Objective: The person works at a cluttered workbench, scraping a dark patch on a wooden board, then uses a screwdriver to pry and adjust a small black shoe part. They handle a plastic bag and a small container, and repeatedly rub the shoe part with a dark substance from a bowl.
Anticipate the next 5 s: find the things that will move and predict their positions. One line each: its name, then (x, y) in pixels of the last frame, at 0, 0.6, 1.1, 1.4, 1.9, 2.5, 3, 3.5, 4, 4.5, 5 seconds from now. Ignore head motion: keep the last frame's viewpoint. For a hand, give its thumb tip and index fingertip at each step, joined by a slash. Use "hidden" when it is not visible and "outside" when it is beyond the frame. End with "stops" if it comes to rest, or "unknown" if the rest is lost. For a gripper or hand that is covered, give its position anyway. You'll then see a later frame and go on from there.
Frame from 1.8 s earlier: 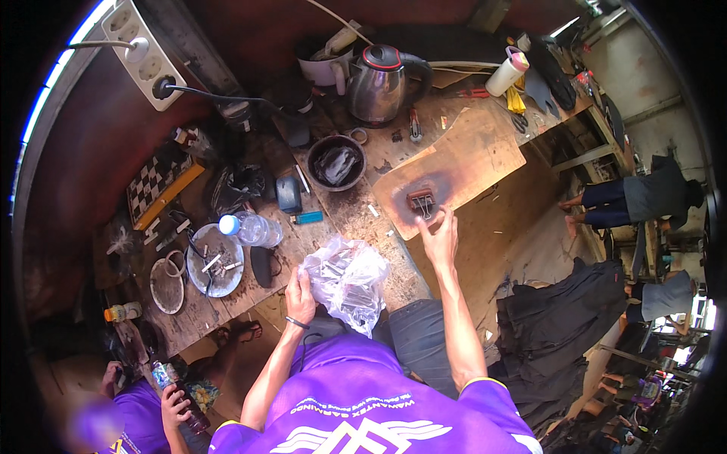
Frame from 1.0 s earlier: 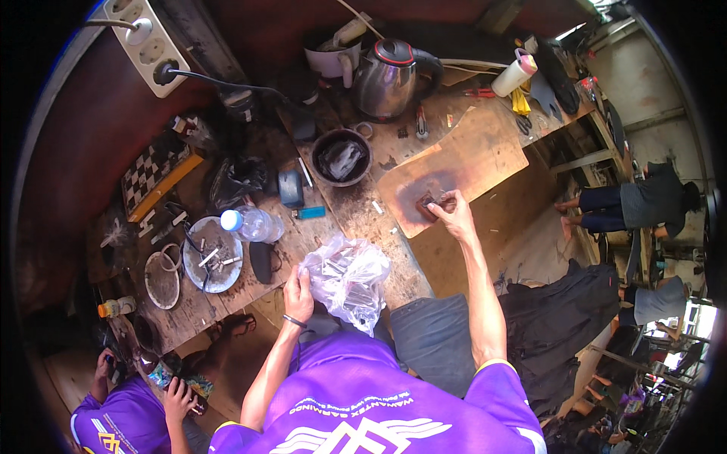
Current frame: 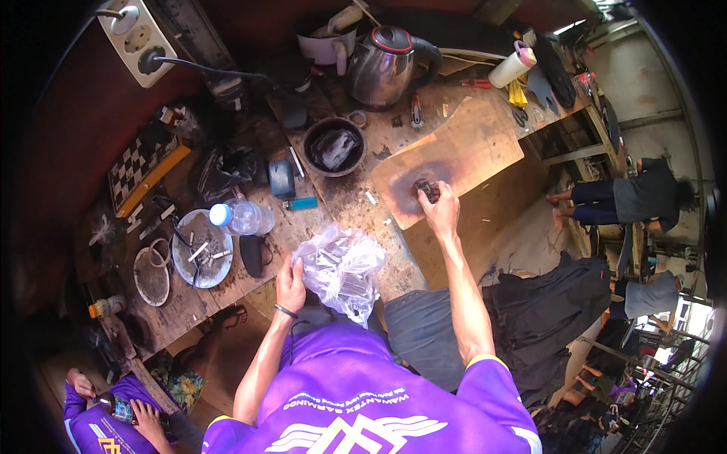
reddish-brown pad with black binder clip: (427, 190) (438, 194) (434, 197) (433, 196) (422, 189) (427, 187) (422, 190) (350, 141) (339, 149) (394, 129) (432, 158)
crumpled clear plastic bag: (341, 270) (338, 268) (345, 269) (342, 269) (353, 268) (350, 269) (347, 267) (350, 268) (354, 269) (356, 269) (361, 267)
left hand: (298, 261)/(300, 254) (297, 260)/(300, 253) (304, 259)/(308, 254) (301, 260)/(305, 255) (312, 257)/(316, 254) (308, 258)/(313, 254) (306, 259)/(310, 256) (310, 259)/(308, 256) (315, 261)/(313, 258) (315, 257)/(313, 254) (323, 253)/(320, 252)
right hand: (423, 191)/(434, 188) (437, 191)/(442, 192) (434, 196)/(438, 197) (435, 197)/(438, 195) (426, 190)/(429, 189) (420, 193)/(433, 186) (421, 193)/(432, 186) (351, 148)/(350, 129) (354, 152)/(335, 138) (398, 131)/(392, 118) (438, 160)/(433, 142)

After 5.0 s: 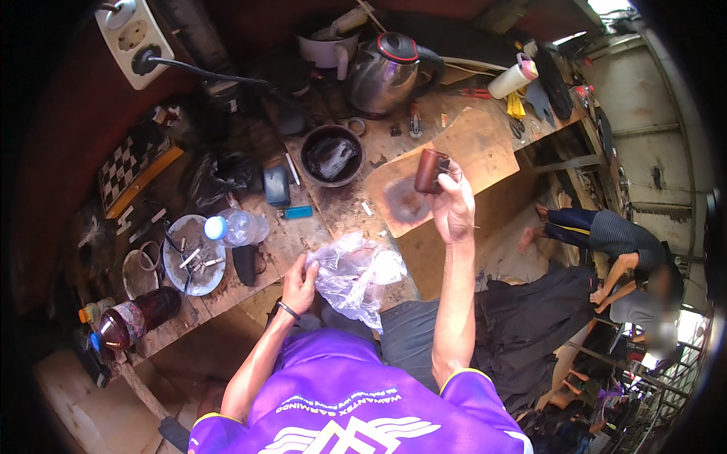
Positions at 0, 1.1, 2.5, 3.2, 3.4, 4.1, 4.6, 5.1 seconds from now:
reddish-brown pad with black binder clip: (432, 171) (334, 150) (414, 208) hidden hidden (418, 206) stops
crumpled clear plastic bag: (354, 277) (352, 272) (343, 266) (369, 252) (367, 234) (180, 159) (206, 142) (190, 160)
left hand: (317, 262)/(314, 260) (315, 262)/(315, 261) (301, 258)/(308, 254) (346, 296)/(333, 266) (331, 329)/(257, 262) (162, 168)/(157, 163) (205, 148)/(204, 142) (219, 148)/(218, 148)
right hand: (439, 175)/(434, 156) (351, 154)/(342, 135) (414, 207)/(422, 200) (392, 285)/(398, 246) (413, 242)/(418, 217) (272, 186)/(279, 162) (303, 230)/(306, 213) (308, 237)/(313, 219)

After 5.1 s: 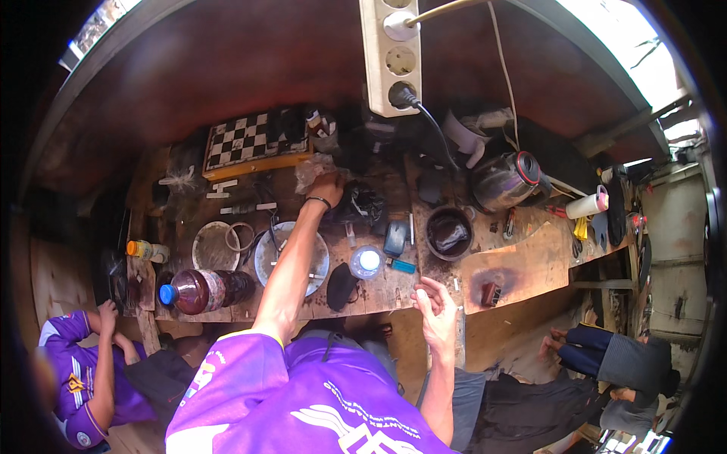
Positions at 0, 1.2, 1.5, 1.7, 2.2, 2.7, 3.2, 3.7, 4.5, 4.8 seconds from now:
crumpled clear plastic bag: (316, 173) (316, 168) (316, 168) (316, 168) (333, 165) (327, 167) (319, 170) stops
left hand: (346, 176)/(342, 174) (366, 163)/(351, 158) (374, 166)/(358, 159) (358, 166)/(341, 160) (334, 171)/(315, 169) (355, 175)/(345, 182) (459, 364)/(462, 353) (419, 397)/(447, 383) (408, 373)/(414, 364) (410, 368)/(414, 359)
right hand: (417, 292)/(422, 279) (413, 302)/(420, 288) (414, 304)/(420, 291) (416, 303)/(422, 290) (408, 301)/(415, 287) (415, 324)/(423, 313) (441, 380)/(449, 373) (433, 413)/(451, 411) (438, 412)/(455, 414) (438, 414)/(455, 415)

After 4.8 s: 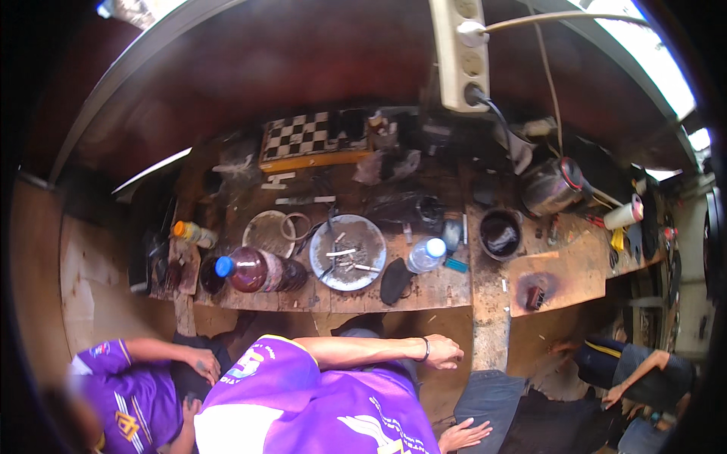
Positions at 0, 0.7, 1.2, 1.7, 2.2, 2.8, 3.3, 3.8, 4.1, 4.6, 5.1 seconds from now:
left hand: (452, 368)/(457, 360) (463, 403)/(490, 389) (492, 401)/(517, 388) (505, 395)/(515, 380) (504, 395)/(514, 382) (504, 396)/(518, 384) (460, 439)/(485, 439) (482, 438)/(505, 436) (496, 375)/(515, 362) (503, 357)/(516, 340) (497, 342)/(502, 327)
right hand: (471, 420)/(488, 423) (452, 440)/(469, 448) (457, 437)/(468, 449) (408, 426)/(404, 434) (370, 410)/(359, 408) (355, 406)/(347, 406) (383, 419)/(380, 419) (433, 449)/(430, 451) (478, 442)/(486, 451) (482, 414)/(497, 419) (481, 417)/(494, 422)

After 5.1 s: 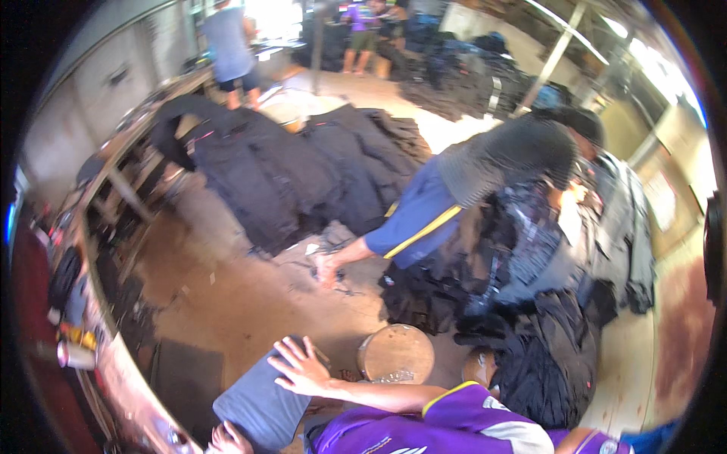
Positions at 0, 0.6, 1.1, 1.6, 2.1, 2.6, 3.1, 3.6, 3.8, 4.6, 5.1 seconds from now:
left hand: (227, 422)/(218, 423) (235, 419)/(231, 422) (235, 417)/(219, 419) (234, 414)/(217, 415) (246, 445)/(247, 438) outside outside outside outside outside outside
right hand: (279, 381)/(272, 359) (288, 373)/(280, 353) (288, 370)/(279, 348) (291, 363)/(280, 343) (304, 389)/(305, 379) (362, 405)/(372, 404) (330, 414)/(333, 405) outside outside (359, 424)/(360, 429) (382, 414)/(379, 416)

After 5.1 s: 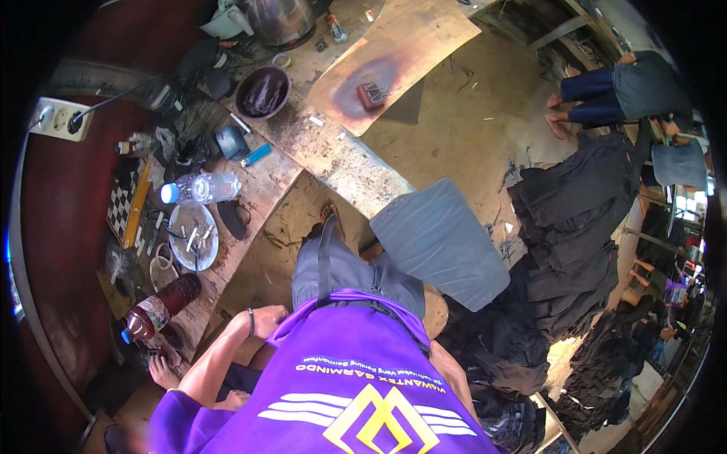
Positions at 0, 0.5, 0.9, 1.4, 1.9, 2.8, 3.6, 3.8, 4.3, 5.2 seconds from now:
reddish-brown pad with black binder clip: (370, 96) (370, 96) (370, 96) (370, 96) (370, 96) (370, 96) (370, 96) (370, 96) (370, 96) (293, 76)
small dark blue-grey case: (232, 142) (232, 142) (232, 142) (232, 142) (232, 142) (233, 144) (274, 178) (282, 176) (266, 182) (267, 182)
left hand: (288, 341)/(283, 335) (288, 264)/(289, 274) (289, 283)/(303, 289) (273, 283)/(297, 291) (272, 292)/(297, 300) (283, 330)/(301, 331) (273, 327)/(288, 329) (270, 325)/(284, 327) (259, 316)/(271, 319) (252, 326)/(261, 326)
right hand: (421, 353)/(415, 347) (429, 343)/(424, 349) (438, 302)/(427, 312) (411, 271)/(409, 282) (331, 240)/(341, 227) (239, 147)/(236, 122) (285, 191)/(277, 159) (290, 166)/(284, 161) (274, 195)/(270, 163) (306, 82)/(313, 63)

